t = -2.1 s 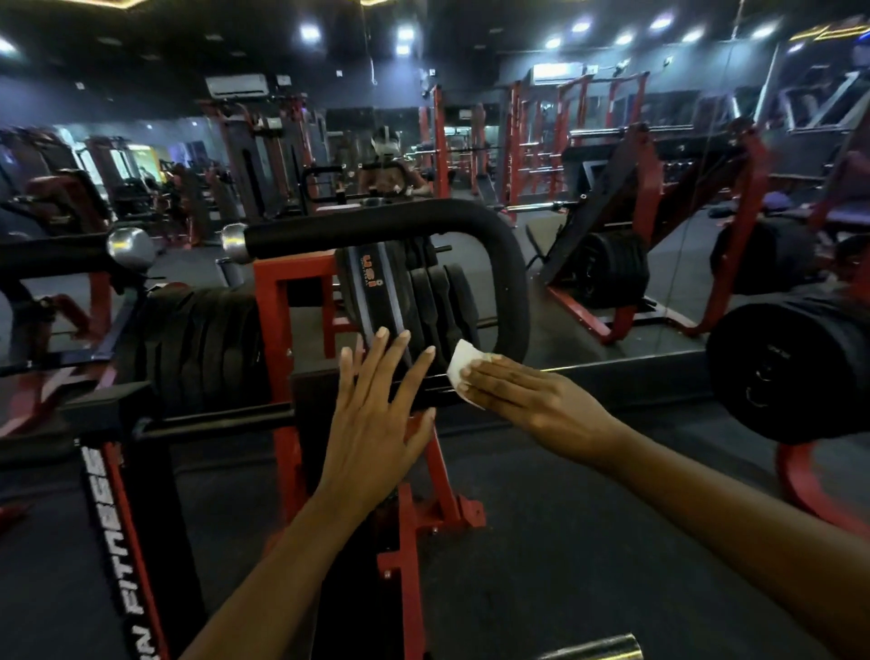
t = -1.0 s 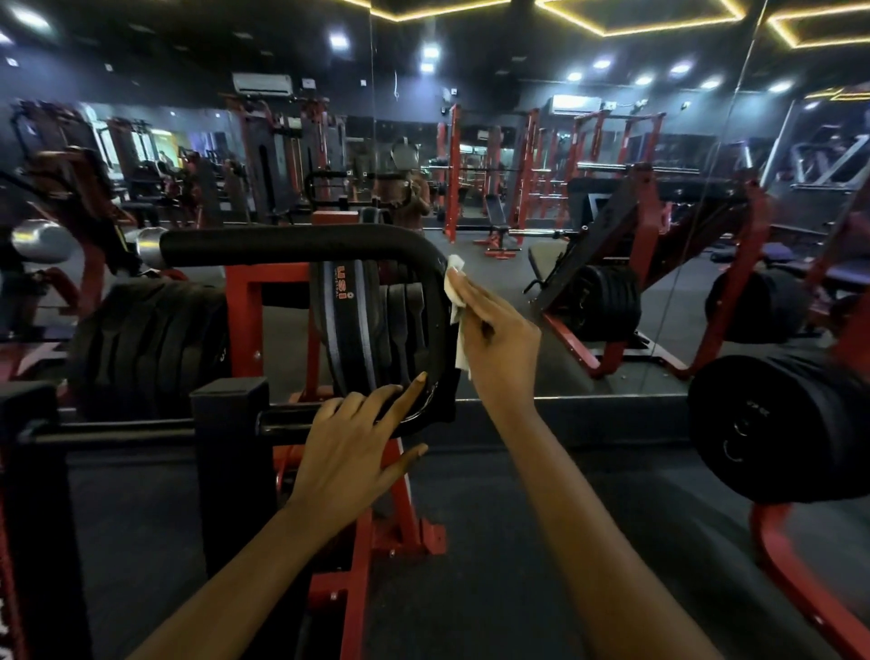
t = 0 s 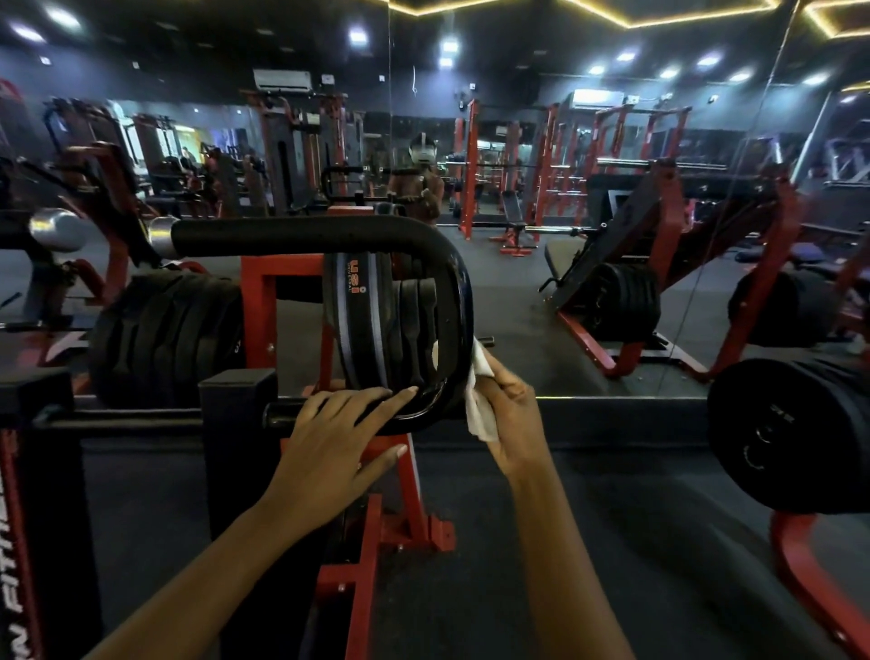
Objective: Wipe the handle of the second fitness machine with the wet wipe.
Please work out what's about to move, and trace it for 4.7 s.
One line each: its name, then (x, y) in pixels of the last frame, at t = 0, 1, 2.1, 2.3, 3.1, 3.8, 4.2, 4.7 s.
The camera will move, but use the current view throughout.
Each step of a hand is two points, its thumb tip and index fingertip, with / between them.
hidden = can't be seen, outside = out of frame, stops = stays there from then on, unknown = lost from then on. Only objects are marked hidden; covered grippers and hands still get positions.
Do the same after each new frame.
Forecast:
white wet wipe: (478, 391) (438, 361) (228, 175) (191, 220) (286, 211) (464, 335) (391, 207) (385, 227)
left hand: (402, 443)/(405, 386) (406, 455)/(403, 387) (174, 248)/(155, 187) (180, 258)/(179, 216) (218, 267)/(213, 208) (284, 259)/(286, 214) stops
right hand: (471, 381)/(463, 348) (456, 417)/(441, 378) (258, 219)/(227, 202) (219, 227)/(185, 208) (333, 279)/(280, 225) (474, 329)/(481, 285) (421, 252)/(395, 217) (408, 257)/(385, 250)

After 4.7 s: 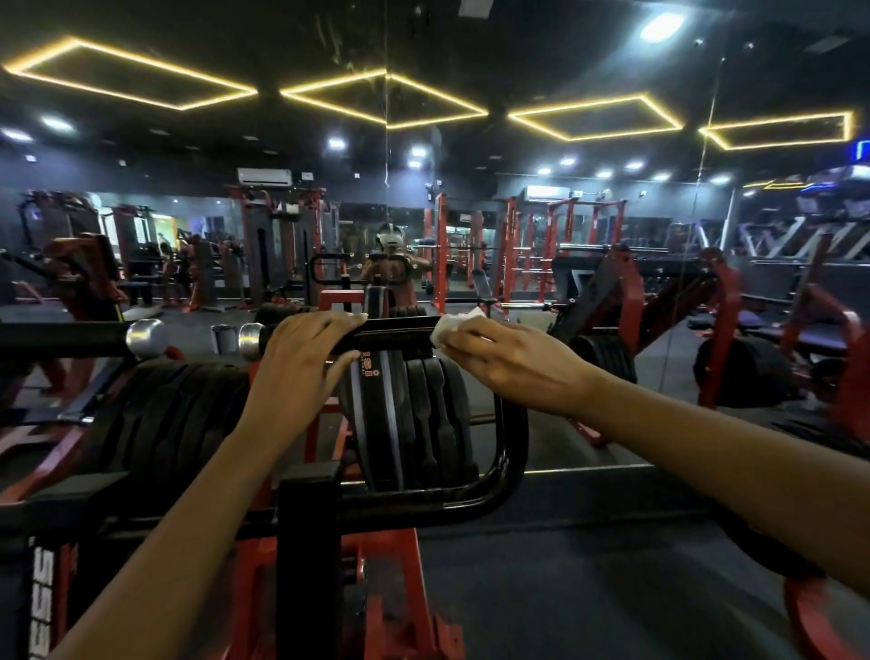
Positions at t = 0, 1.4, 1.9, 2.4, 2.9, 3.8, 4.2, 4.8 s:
white wet wipe: (454, 328) (372, 380) (295, 382) (336, 273) (366, 314) (529, 346) (521, 349) (468, 333)
left hand: (353, 355)/(358, 316) (272, 361)/(277, 318) (251, 360)/(264, 317) (276, 363)/(279, 320) (274, 361)/(275, 323) (557, 373)/(500, 335) (529, 367)/(495, 326) (525, 372)/(493, 333)
right hand: (479, 354)/(451, 347) (381, 368)/(388, 358) (299, 347)/(309, 354) (334, 276)/(325, 256) (382, 313)/(358, 309) (535, 345)/(522, 329) (524, 341)/(518, 321) (469, 345)/(468, 317)

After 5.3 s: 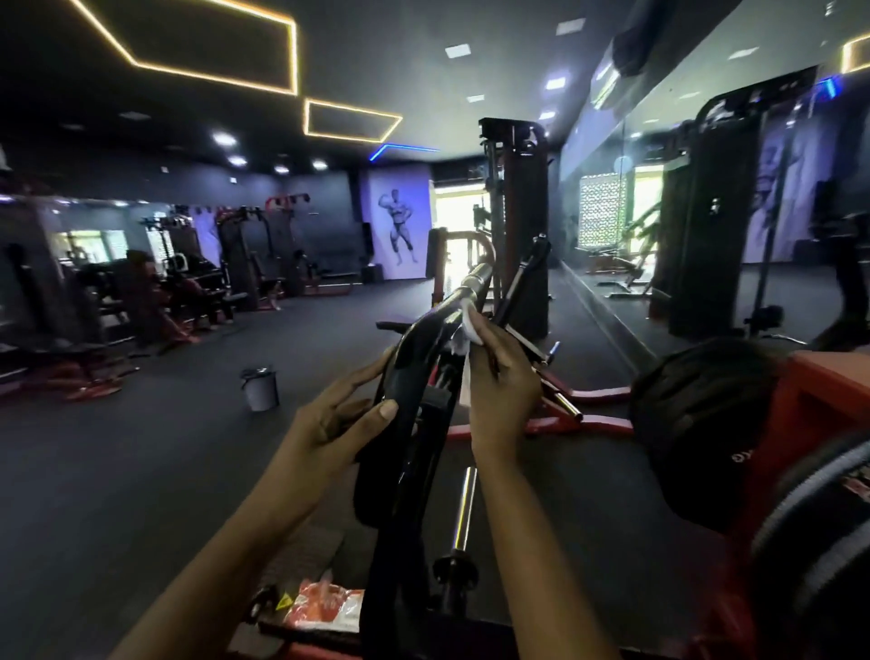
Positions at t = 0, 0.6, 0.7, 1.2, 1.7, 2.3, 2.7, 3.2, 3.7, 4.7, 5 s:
white wet wipe: (468, 331) (468, 320) (474, 317) (472, 319) (454, 322) (418, 395) (415, 378) (393, 514) (399, 514) (415, 436) (413, 467)
left hand: (392, 412)/(402, 356) (396, 406)/(399, 358) (398, 401)/(401, 359) (415, 406)/(404, 355) (403, 402)/(398, 356) (389, 419)/(390, 357) (373, 460)/(384, 409) (363, 498)/(361, 437) (377, 512)/(354, 442) (376, 513)/(355, 444) (380, 512)/(348, 443)
right hand: (465, 353)/(469, 319) (469, 324)/(472, 300) (470, 322)/(476, 300) (478, 314)/(478, 302) (454, 336)/(452, 307) (412, 433)/(421, 391) (418, 414)/(418, 380) (392, 549)/(387, 514) (398, 539)/(407, 503) (432, 455)/(416, 432) (408, 501)/(397, 473)

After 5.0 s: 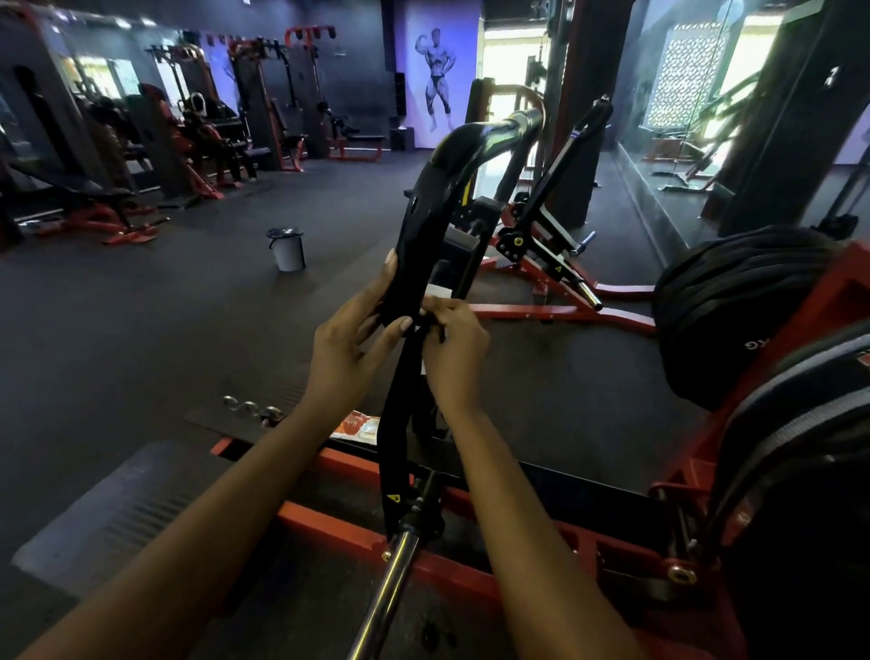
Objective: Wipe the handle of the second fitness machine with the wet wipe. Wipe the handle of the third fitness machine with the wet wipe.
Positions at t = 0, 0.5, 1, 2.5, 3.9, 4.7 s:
white wet wipe: (436, 294) (364, 438) (3, 490) hidden hidden hidden
left hand: (404, 319)/(378, 253) (328, 409)/(335, 367) outside unknown
right hand: (429, 322)/(421, 298) (373, 436)/(359, 410) (8, 490)/outside unknown

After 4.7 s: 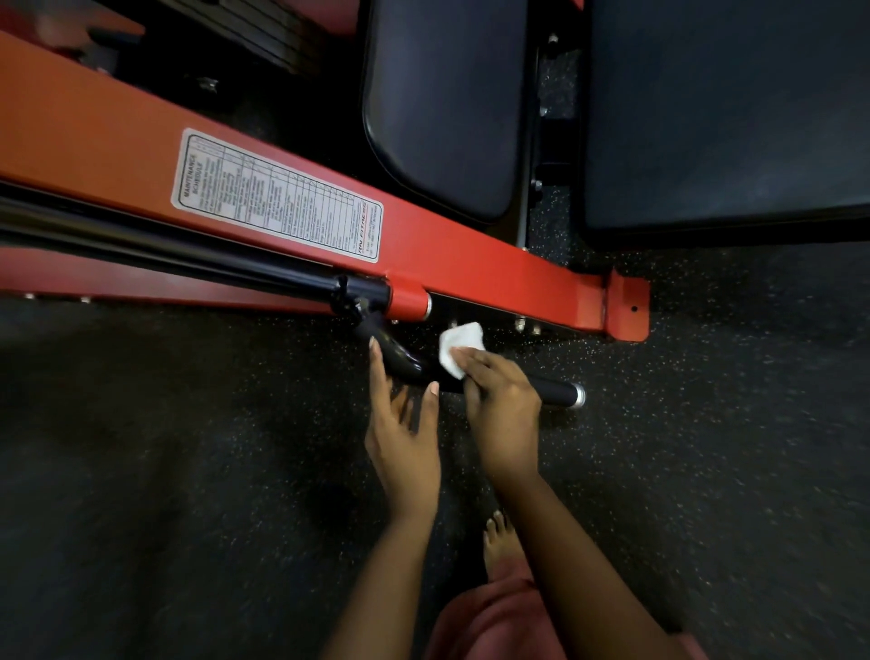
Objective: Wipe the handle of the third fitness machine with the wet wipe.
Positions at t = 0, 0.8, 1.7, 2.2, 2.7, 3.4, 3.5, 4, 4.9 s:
white wet wipe: (459, 347) (506, 370) (563, 386) (563, 405) (557, 417) (508, 419) (515, 416) (421, 394) (461, 410)
left hand: (433, 385)/(369, 341) (462, 409)/(484, 347) (467, 405)/(501, 366) (426, 414)/(492, 384) (468, 407)/(521, 376) (407, 410)/(444, 362) (412, 408)/(443, 362) (369, 394)/(419, 355) (400, 386)/(445, 357)
right hand: (471, 383)/(457, 355) (516, 405)/(502, 375) (560, 415)/(560, 385) (568, 418)/(571, 388) (567, 422)/(579, 402) (526, 416)/(546, 404) (536, 410)/(554, 398) (426, 397)/(446, 385) (470, 413)/(486, 411)

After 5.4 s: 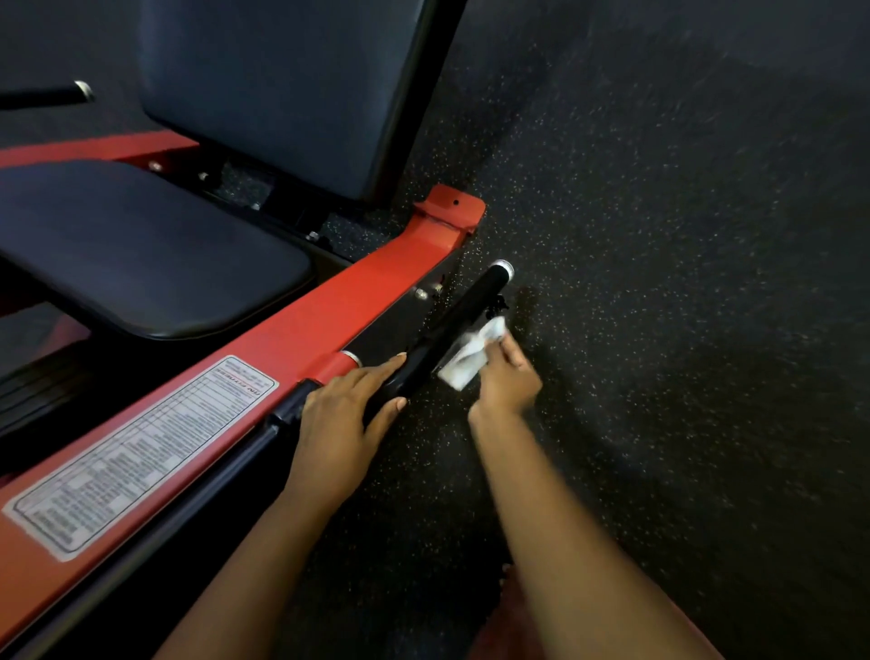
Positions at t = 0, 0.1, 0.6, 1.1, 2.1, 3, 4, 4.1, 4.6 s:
white wet wipe: (473, 351) (481, 327) (481, 334) (428, 389) (384, 360) hidden hidden hidden hidden
left hand: (402, 395)/(401, 347) (402, 396)/(400, 346) (404, 396)/(401, 351) (404, 399)/(401, 355) (349, 447)/(333, 393) unknown
right hand: (482, 343)/(490, 329) (486, 320)/(495, 309) (482, 324)/(492, 311) (433, 381)/(442, 362) (397, 388)/(379, 359) unknown

